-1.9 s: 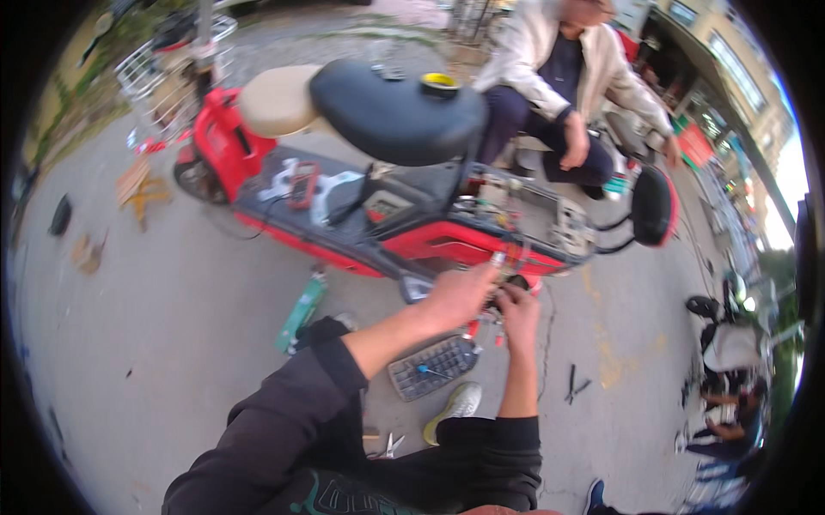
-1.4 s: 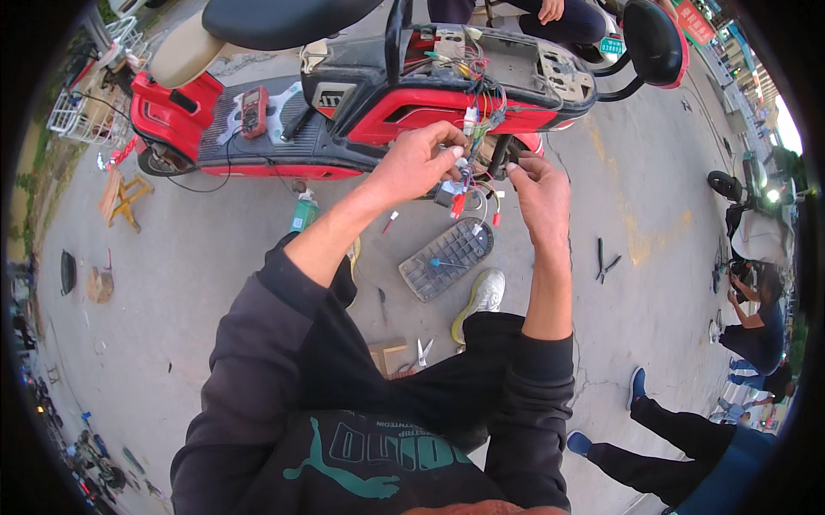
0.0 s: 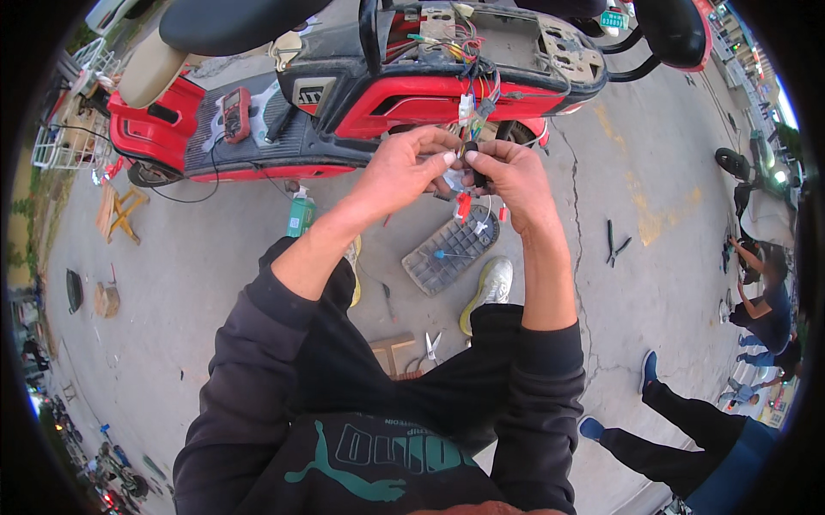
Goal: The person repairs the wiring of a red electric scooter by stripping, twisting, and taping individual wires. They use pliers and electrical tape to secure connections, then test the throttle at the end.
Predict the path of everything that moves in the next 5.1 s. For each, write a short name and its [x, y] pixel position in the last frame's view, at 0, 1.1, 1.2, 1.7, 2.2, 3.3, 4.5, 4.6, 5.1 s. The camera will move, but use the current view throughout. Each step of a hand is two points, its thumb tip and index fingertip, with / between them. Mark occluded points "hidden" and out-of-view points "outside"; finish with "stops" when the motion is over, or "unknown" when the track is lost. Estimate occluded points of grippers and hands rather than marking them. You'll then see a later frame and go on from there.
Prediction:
multicolored wire bundle with connectors: [468, 152] [460, 158] [460, 158] [462, 159] [449, 153] [450, 145] [450, 138] [447, 139] [461, 155]
strip of black electrical tape: [469, 157] [448, 153] [447, 154] [451, 160] hidden hidden hidden hidden hidden
left hand: [453, 157]/[456, 147] [438, 160]/[441, 141] [441, 161]/[443, 141] [447, 160]/[447, 149] [436, 159]/[433, 159] [438, 182]/[445, 160] [433, 151]/[439, 150] [430, 148]/[436, 149] [442, 163]/[447, 164]
right hand: [469, 152]/[465, 155] [452, 159]/[453, 161] [451, 156]/[453, 158] [453, 163]/[458, 165] [448, 171]/[445, 166] [444, 153]/[437, 155] [448, 157]/[449, 157] [446, 157]/[449, 158] [466, 175]/[462, 170]

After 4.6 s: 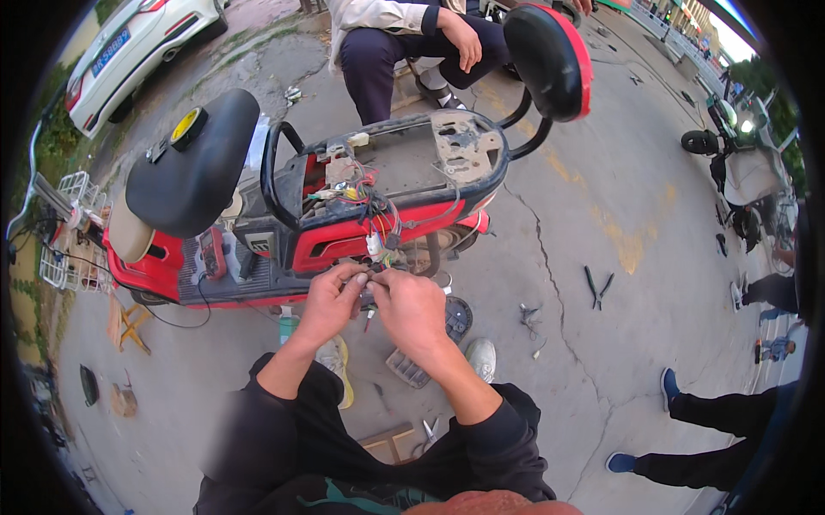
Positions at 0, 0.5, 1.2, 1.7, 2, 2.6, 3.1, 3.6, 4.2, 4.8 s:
multicolored wire bundle with connectors: [375, 265] [391, 276] [399, 280] [401, 283] [400, 281] [404, 275] [400, 281] [392, 279] [392, 267] [389, 262]
left hand: [364, 276]/[371, 275] [375, 289]/[384, 286] [399, 294]/[400, 292] [410, 305]/[395, 301] [406, 305]/[396, 301] [401, 292]/[404, 293] [410, 300]/[403, 298] [392, 295]/[395, 276] stops
right hand: [373, 285]/[379, 283] [395, 296]/[395, 290] [412, 293]/[409, 293] [412, 298]/[410, 298] [411, 299]/[409, 299] [414, 290]/[412, 290] [415, 294]/[418, 295] [398, 298]/[400, 289] [407, 306]/[393, 287] [400, 300]/[397, 289]

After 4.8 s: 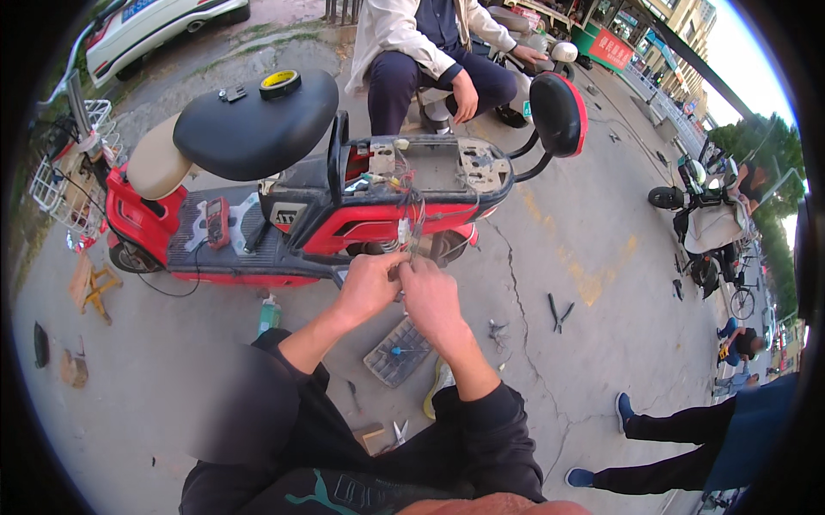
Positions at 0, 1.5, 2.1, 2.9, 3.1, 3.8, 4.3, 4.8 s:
multicolored wire bundle with connectors: [407, 250] [402, 253] [397, 255] [402, 265] [408, 264] [413, 265] [417, 258] [420, 265]
left hand: [405, 277]/[409, 258] [400, 268]/[402, 268] [391, 267]/[392, 267] [400, 267]/[398, 267] [410, 269]/[401, 270] [412, 281]/[419, 257] [419, 281]/[425, 250] [417, 278]/[418, 268]
right hand: [410, 284]/[409, 274] [403, 278]/[405, 274] [402, 282]/[404, 280] [417, 274]/[411, 273] [422, 274]/[416, 274] [426, 273]/[421, 273] [425, 271]/[432, 274] [438, 268]/[437, 264]

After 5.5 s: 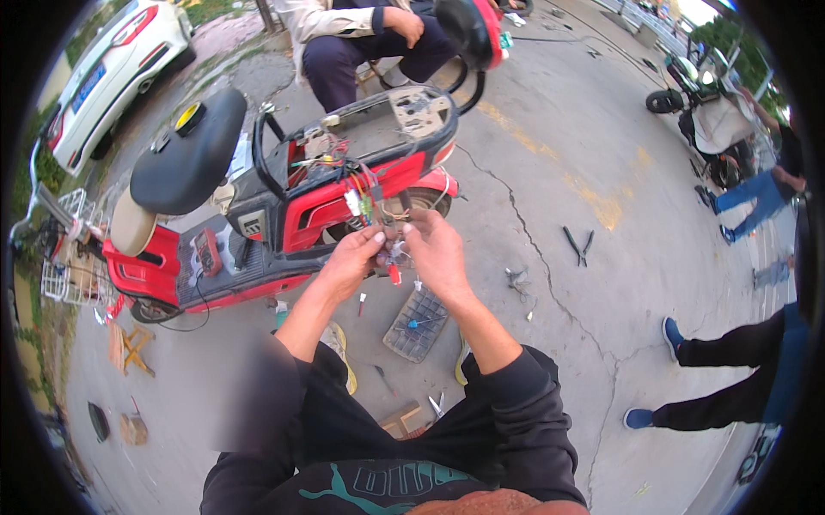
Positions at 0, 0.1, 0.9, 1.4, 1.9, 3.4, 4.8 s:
multicolored wire bundle with connectors: [384, 234] [385, 234] [380, 222] [368, 227] [374, 222] [371, 213] [378, 230]
black tape roll with yellow core: [190, 118] [190, 118] [190, 118] [190, 118] hidden [198, 113] [318, 234]
left hand: [384, 231]/[398, 231] [379, 232]/[393, 233] [385, 227]/[384, 238] [374, 237]/[374, 231] [374, 246]/[372, 238] [189, 127]/[194, 108] [331, 266]/[325, 238]
right hand: [410, 227]/[414, 214] [407, 225]/[411, 212] [398, 231]/[406, 215] [379, 235]/[381, 230] [379, 229]/[382, 230] [366, 235]/[367, 220] [348, 236]/[355, 228]

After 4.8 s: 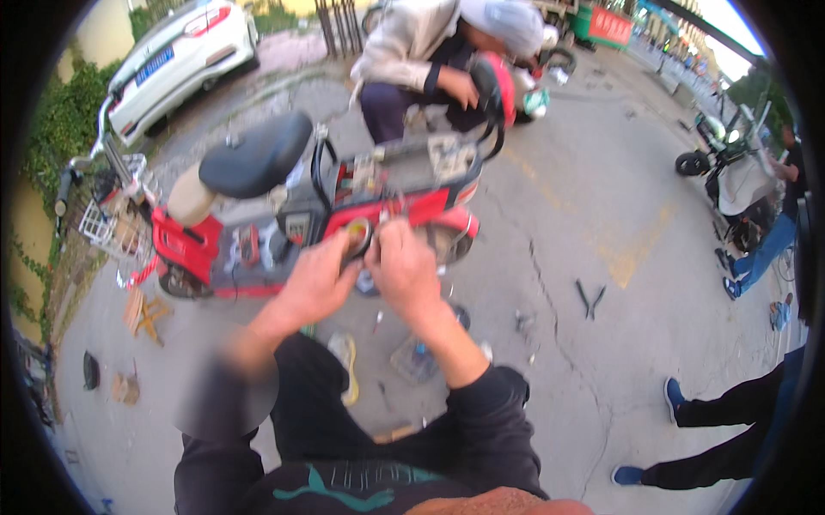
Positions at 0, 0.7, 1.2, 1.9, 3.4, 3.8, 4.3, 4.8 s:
black tape roll with yellow core: [356, 238] [369, 207] [313, 138] [369, 148] [257, 119] [256, 125] [264, 124] [264, 124]
strip of black electrical tape: hidden [399, 217] [373, 193] hidden [425, 206] [411, 209] [329, 317] [326, 307]
left hand: [361, 265]/[361, 242] [368, 222]/[364, 225] [318, 173]/[310, 157] [346, 179]/[348, 175] [262, 133]/[262, 126] [254, 142]/[255, 129] [310, 332]/[327, 308] [319, 308]/[312, 299]
right hand: [379, 244]/[386, 237] [418, 216]/[422, 201] [418, 222]/[425, 206] [415, 196]/[430, 173] [433, 203]/[427, 201] [415, 216]/[410, 203] [337, 310]/[315, 290] [324, 310]/[321, 309]

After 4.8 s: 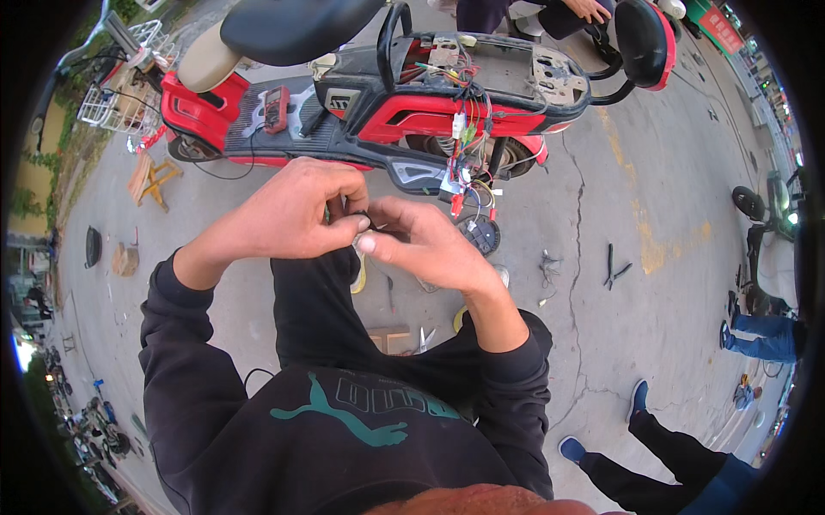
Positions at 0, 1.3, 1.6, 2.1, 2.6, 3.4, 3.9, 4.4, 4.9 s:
multicolored wire bundle with connectors: [464, 165] [468, 138] [447, 155] [436, 121] [445, 138] [428, 121] [414, 127] [419, 137] [411, 138]
strip of black electrical tape: [366, 227] [453, 147] [461, 124] hidden hidden [445, 100] [429, 108] [436, 121] [417, 127]
left hand: [358, 229]/[349, 214] [461, 157]/[455, 150] [440, 138]/[435, 135] [435, 115]/[437, 107] [450, 124]/[462, 107] [415, 111]/[426, 111] [410, 112]/[420, 114] [406, 118]/[413, 125] [403, 119]/[409, 114]
right hand: [364, 234]/[357, 223] [446, 160]/[442, 158] [459, 133]/[450, 123] [467, 113]/[451, 105] [486, 116]/[473, 107] [446, 104]/[434, 101] [437, 118]/[428, 105] [439, 127]/[434, 129] [421, 129]/[417, 131]

